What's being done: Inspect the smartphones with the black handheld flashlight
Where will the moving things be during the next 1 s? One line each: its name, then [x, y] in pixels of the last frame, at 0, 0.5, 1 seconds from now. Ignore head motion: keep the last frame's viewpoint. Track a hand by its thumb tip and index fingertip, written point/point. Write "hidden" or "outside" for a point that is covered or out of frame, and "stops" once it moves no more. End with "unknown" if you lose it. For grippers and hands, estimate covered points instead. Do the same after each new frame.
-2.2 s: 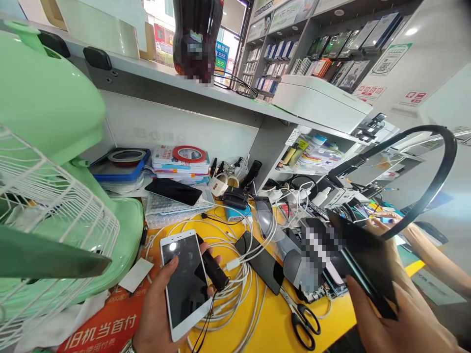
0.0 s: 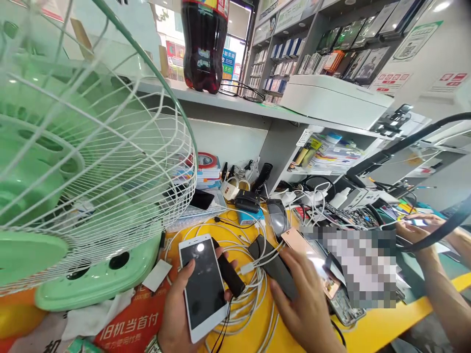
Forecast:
black handheld flashlight: [229, 273] [224, 272] [264, 213]
left hand: [202, 259]/[216, 249] [189, 259]/[211, 246] [195, 254]/[215, 245]
right hand: [273, 281]/[278, 253] [223, 305]/[217, 276] [282, 180]/[264, 191]

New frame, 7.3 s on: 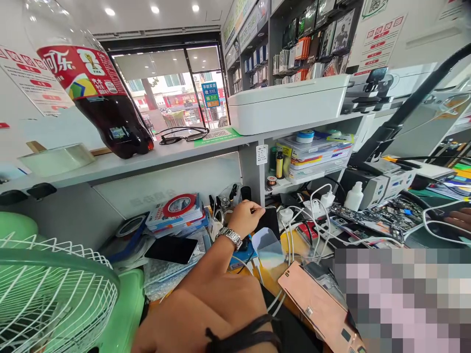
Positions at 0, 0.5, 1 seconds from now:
black smartphone with silver edges: [268, 220] [248, 207] [192, 281]
left hand: [265, 209]/[262, 212] [218, 187]/[223, 191] [163, 265]/[174, 252]

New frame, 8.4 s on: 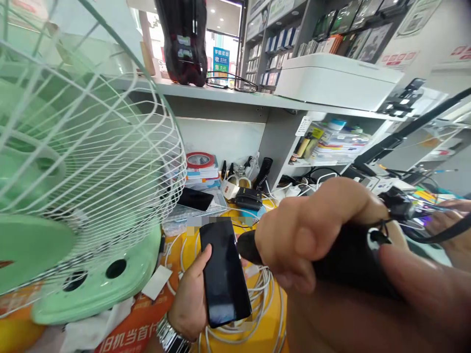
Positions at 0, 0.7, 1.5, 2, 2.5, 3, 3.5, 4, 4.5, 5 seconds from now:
black handheld flashlight: [324, 255] [251, 272] [247, 275] [249, 285] [248, 277] [262, 262] [247, 270] [258, 268] [257, 267] [254, 269]
black smartphone with silver edges: [224, 271] [221, 298] [212, 297] [221, 303] [222, 311] [199, 294] [207, 284] [207, 274] [206, 272] [202, 274]
left hand: [215, 247]/[233, 242] [194, 259]/[241, 262] [189, 256]/[241, 251] [204, 251]/[244, 256] [209, 248]/[238, 272] [204, 260]/[221, 237] [181, 245]/[208, 242] [183, 247]/[201, 255] [176, 251]/[195, 261] [174, 251]/[191, 262]

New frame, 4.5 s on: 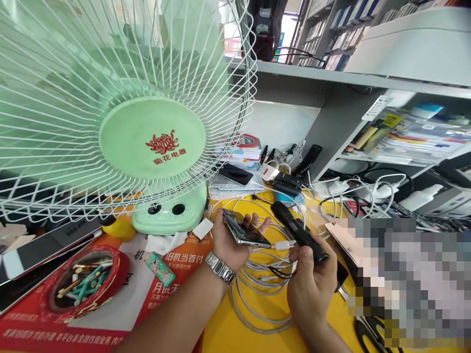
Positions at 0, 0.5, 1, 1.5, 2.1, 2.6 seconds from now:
black smartphone with silver edges: [246, 228] [243, 228] [246, 234] [245, 238] [258, 229] [257, 257]
left hand: [222, 207]/[239, 215] [222, 205]/[237, 214] [229, 205]/[250, 215] [241, 201]/[252, 210] [279, 249]/[258, 206] [279, 261]/[251, 226]

